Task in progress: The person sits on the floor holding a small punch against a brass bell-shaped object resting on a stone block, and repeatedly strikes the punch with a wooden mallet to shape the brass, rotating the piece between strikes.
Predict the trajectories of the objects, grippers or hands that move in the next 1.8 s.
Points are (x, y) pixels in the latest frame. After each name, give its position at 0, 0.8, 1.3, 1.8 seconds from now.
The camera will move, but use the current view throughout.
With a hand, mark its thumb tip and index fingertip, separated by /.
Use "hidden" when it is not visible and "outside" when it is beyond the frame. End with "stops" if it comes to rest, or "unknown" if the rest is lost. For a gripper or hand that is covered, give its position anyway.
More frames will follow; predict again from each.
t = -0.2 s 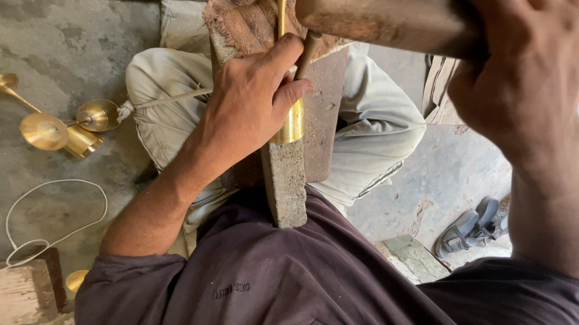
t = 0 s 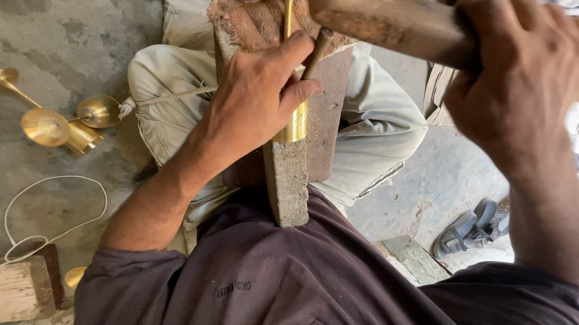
wooden mallet: (421, 29) (493, 27) (458, 1) outside
small metal punch: (314, 58) (315, 65) (294, 66) (267, 74)
left hand: (321, 86)/(306, 61) (319, 96)/(307, 67) (307, 95)/(290, 64) (293, 86)/(276, 82)
right hand: (489, 55)/(495, 15) (463, 53)/(479, 6) (478, 17)/outside (447, 26)/outside

